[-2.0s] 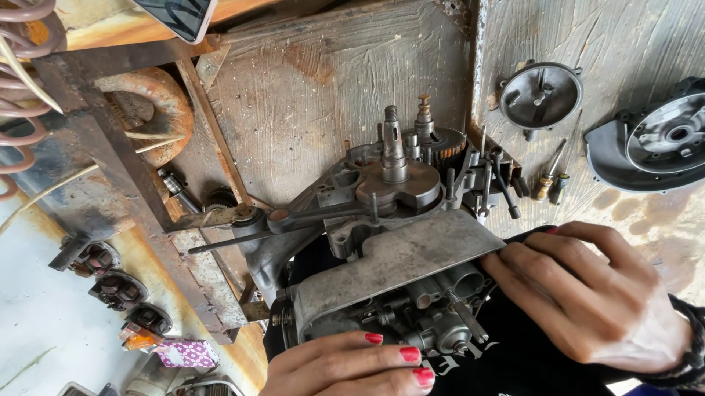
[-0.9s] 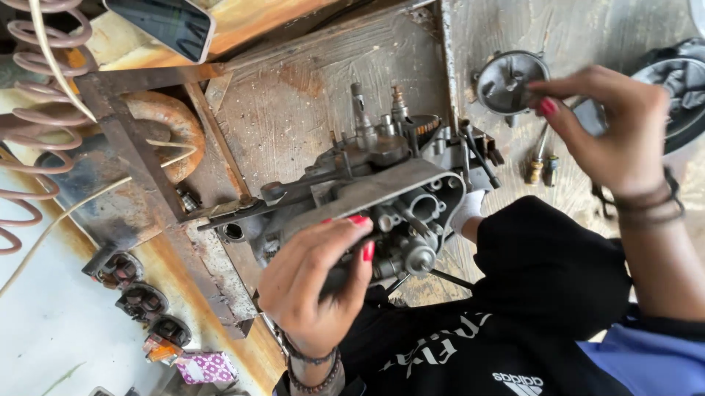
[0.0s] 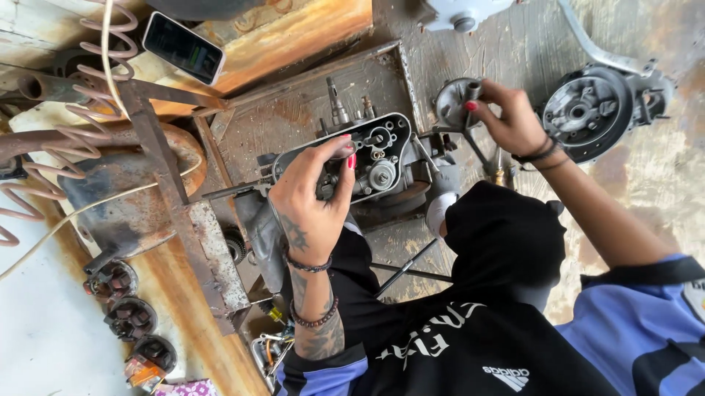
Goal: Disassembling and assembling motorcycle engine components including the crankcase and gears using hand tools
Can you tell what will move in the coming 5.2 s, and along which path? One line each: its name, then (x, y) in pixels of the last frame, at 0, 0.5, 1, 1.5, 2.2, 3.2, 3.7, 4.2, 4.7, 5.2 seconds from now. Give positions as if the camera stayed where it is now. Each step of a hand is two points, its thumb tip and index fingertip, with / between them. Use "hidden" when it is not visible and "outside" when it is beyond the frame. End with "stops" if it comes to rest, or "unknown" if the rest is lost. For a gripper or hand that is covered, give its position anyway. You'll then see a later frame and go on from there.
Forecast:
Y-shaped three-way socket wrench: (467, 130) (425, 174) (385, 144) (455, 83) (409, 99) (427, 100) (452, 88) (464, 102) (405, 115) (415, 109)
left hand: (351, 154)/(353, 140) (368, 165)/(352, 126) (335, 158)/(314, 144) (394, 140)/(371, 119) (361, 139)/(345, 110) (405, 112)/(394, 77) (356, 98)/(349, 77) (346, 101)/(343, 82) (358, 107)/(360, 87) (391, 90)/(382, 73)
right hand: (460, 110)/(464, 110) (378, 142)/(377, 161) (409, 112)/(383, 105) (443, 89)/(437, 89) (395, 95)/(421, 101) (413, 105)/(434, 103) (484, 110)/(457, 72) (454, 98)/(475, 104) (400, 116)/(426, 117) (398, 119)/(426, 114)

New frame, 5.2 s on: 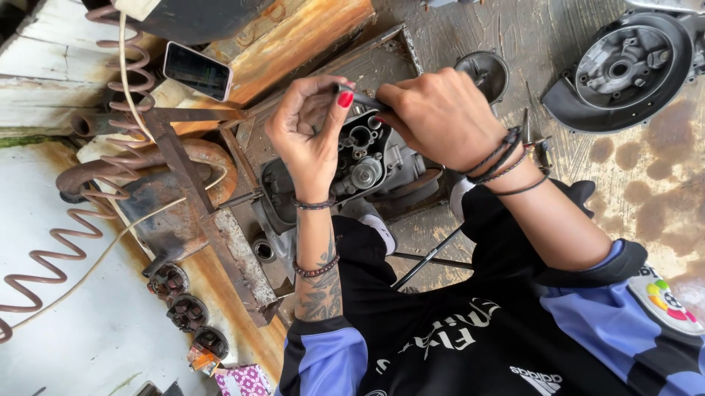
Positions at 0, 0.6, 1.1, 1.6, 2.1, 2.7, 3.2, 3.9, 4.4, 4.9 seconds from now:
Y-shaped three-way socket wrench: (386, 107) (386, 122) (381, 117) (383, 117) (386, 105) (374, 126) (412, 86) (383, 105) (358, 123) (326, 144)
left hand: (351, 94)/(340, 78) (359, 79)/(353, 56) (328, 110)/(324, 92) (332, 124)/(324, 109) (343, 127)/(333, 106) (350, 122)/(334, 119) (390, 170)/(330, 110) stops
right hand: (375, 117)/(403, 108) (406, 110)/(374, 114) (378, 117)/(389, 111) (389, 93)/(348, 83) (392, 113)/(398, 65) (363, 147)/(370, 134) (418, 31)/(425, 52) (339, 57)/(329, 40) (284, 139)/(246, 98) (348, 195)/(317, 129)

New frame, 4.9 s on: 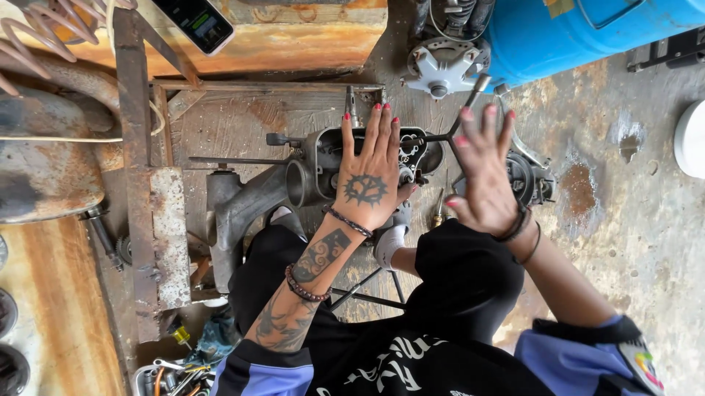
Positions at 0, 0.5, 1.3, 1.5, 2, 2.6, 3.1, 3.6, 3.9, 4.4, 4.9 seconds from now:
Y-shaped three-way socket wrench: (449, 136) (450, 138) (450, 140) (476, 116) (450, 136) (446, 138) (449, 138) (450, 142) (448, 133) (449, 141) (446, 143)
right hand: (445, 187)/(447, 121) (467, 125)/(460, 64) (454, 195)/(468, 115) (380, 177)/(371, 93) (465, 130)/(460, 74) (392, 67)/(398, 1) (462, 120)/(437, 99) (449, 175)/(444, 144) (435, 190)/(432, 154) (485, 188)/(467, 150) (438, 148)/(439, 141)

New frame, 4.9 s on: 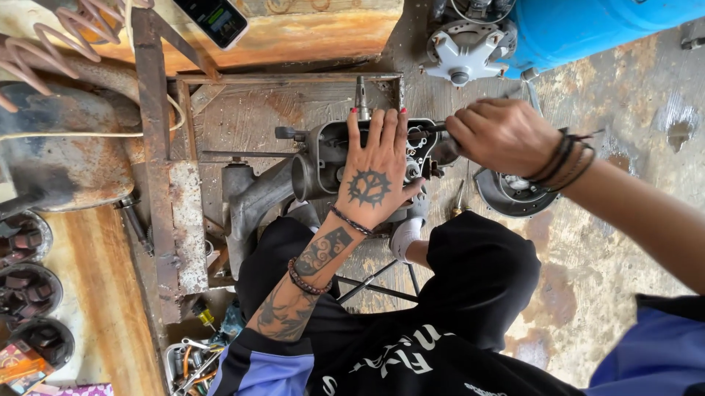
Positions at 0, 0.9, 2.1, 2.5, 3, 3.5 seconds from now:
Y-shaped three-way socket wrench: (457, 128) (455, 117) (459, 128) (462, 129) (451, 145) (459, 131)
right hand: (448, 133)/(449, 125) (445, 149)/(445, 127) (494, 92)/(493, 77) (450, 144)/(434, 129) (432, 129)/(465, 139) (454, 155)/(457, 122)

